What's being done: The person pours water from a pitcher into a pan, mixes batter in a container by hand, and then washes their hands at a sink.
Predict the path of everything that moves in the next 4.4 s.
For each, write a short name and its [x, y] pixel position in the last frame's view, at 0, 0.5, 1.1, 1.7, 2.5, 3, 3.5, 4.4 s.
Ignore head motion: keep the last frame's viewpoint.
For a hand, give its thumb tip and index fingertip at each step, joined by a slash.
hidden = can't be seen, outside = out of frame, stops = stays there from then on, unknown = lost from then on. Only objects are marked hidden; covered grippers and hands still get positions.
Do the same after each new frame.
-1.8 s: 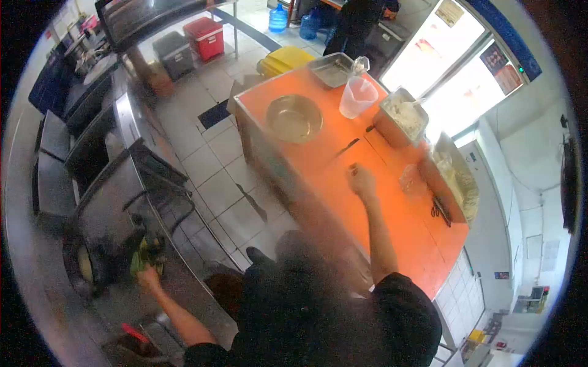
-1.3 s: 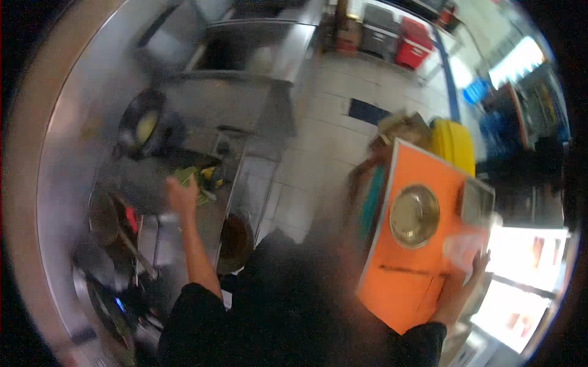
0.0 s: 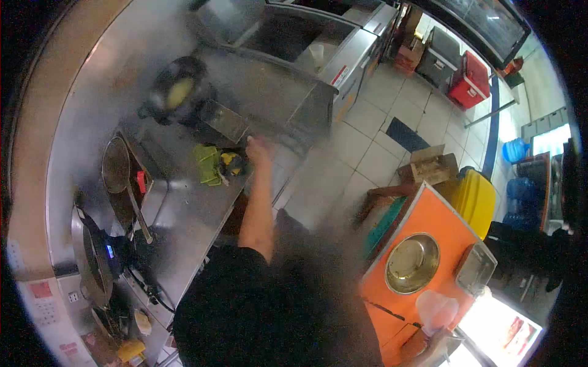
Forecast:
translucent plastic pitcher: [436, 311] [434, 314] [429, 327] [467, 188] [210, 40] [203, 46] [198, 48] [207, 47]
left hand: [252, 133]/[264, 133] [262, 138]/[267, 140] [261, 134]/[254, 146] [251, 138]/[258, 140] [258, 141]/[246, 135] [258, 144]/[253, 140] [256, 143]/[252, 140] [263, 137]/[263, 139]
right hand: [428, 325]/[437, 323] [415, 329]/[426, 325] [413, 343]/[420, 342] [477, 218]/[479, 214] [196, 19]/[210, 14] [175, 35]/[185, 23] [169, 42]/[179, 30] [207, 30]/[211, 22]

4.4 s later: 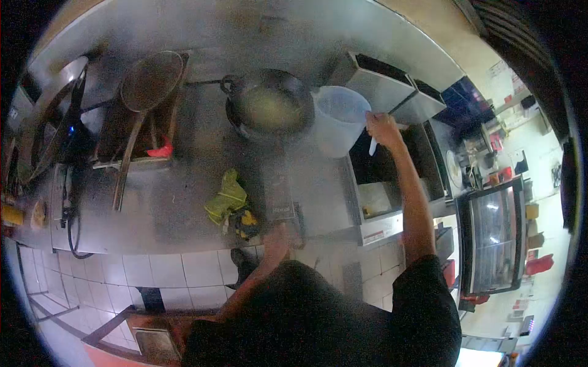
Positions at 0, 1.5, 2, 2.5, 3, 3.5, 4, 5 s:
translucent plastic pitcher: [339, 119] [401, 245] stops
left hand: [290, 231]/[287, 230] [275, 225]/[270, 217] [262, 221]/[268, 218] [293, 229]/[286, 229] [285, 223]/[287, 223] [278, 224]/[268, 220] [285, 223]/[280, 228] [277, 223]/[276, 220]
right hand: [363, 119]/[371, 115] [422, 259]/[416, 268] stops

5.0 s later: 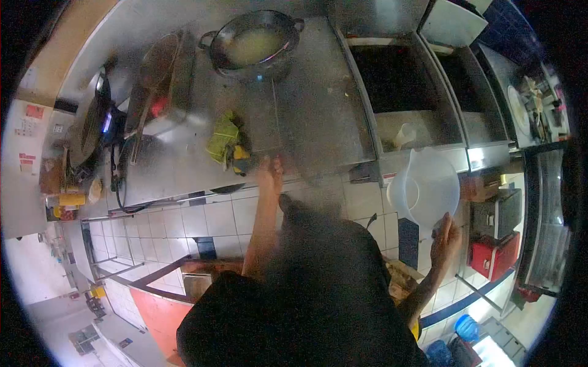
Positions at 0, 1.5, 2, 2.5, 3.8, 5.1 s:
translucent plastic pitcher: [424, 187] outside outside outside stops
left hand: [268, 156]/[269, 154] [365, 211]/[364, 216] [369, 218]/[366, 224] [424, 219]/[419, 222] unknown
right hand: [449, 210]/[437, 226] outside outside outside unknown

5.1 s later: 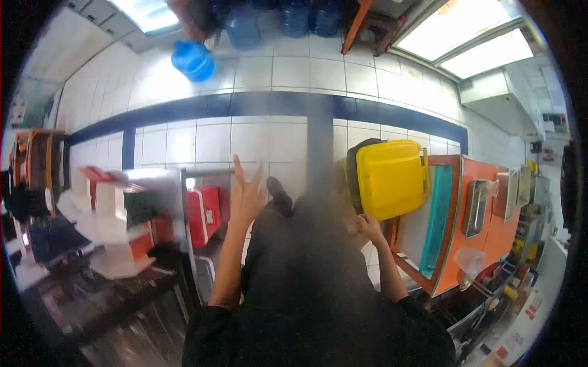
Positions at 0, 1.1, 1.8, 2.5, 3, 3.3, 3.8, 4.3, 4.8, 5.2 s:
batter-coated mixing spoon: hidden hidden hidden hidden [518, 178] [515, 184] [516, 199] [513, 197] [514, 201] [514, 195]
left hand: [260, 186]/[260, 160] [311, 26]/[316, 15] [396, 48]/[394, 45] [524, 147]/[526, 150] [520, 174]/[520, 176] [520, 175]/[519, 176] [520, 192]/[519, 192] stops
right hand: [359, 215]/[359, 216] [380, 91]/[379, 99] [402, 126]/[398, 127] [502, 141]/[503, 145] [511, 175]/[508, 178] stops

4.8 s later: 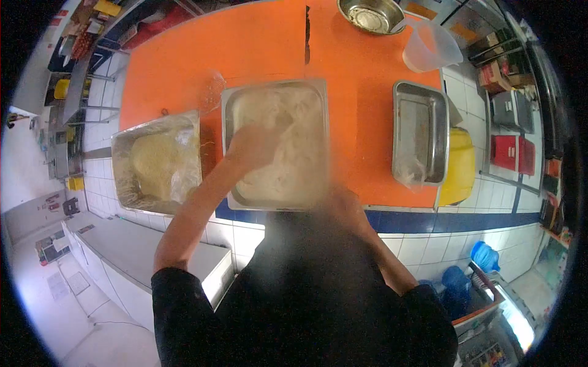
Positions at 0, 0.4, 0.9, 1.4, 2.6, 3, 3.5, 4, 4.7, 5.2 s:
batter-coated mixing spoon: [283, 125] [279, 141] [259, 108] [275, 155] [277, 148] [247, 110] [286, 164] [248, 112] [284, 170] [257, 103]
left hand: [265, 141]/[263, 141] [256, 153]/[255, 153] [246, 112]/[237, 115] [252, 160]/[249, 158] [257, 162]/[254, 162] [240, 125]/[237, 125] [261, 167]/[260, 164] [242, 124]/[235, 125] [259, 170]/[259, 169] [247, 113]/[243, 116]

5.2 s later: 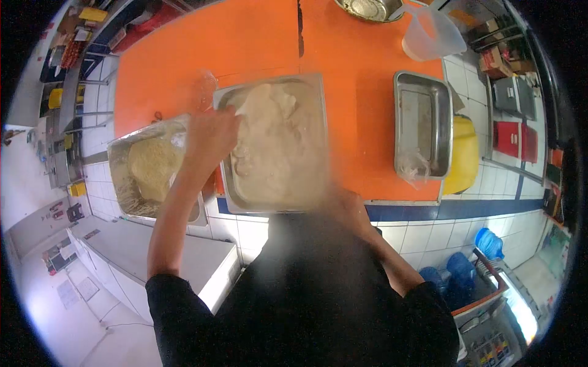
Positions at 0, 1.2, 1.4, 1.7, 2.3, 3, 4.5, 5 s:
batter-coated mixing spoon: [249, 106] [262, 116] [273, 154] [257, 130] [268, 146] [252, 115] [275, 160] [243, 124]
left hand: [239, 118]/[235, 120] [245, 141]/[244, 140] [258, 169]/[256, 168] [239, 149]/[237, 147] [253, 162]/[251, 156] [234, 135]/[232, 138] [257, 174]/[253, 171] [230, 143]/[225, 144]

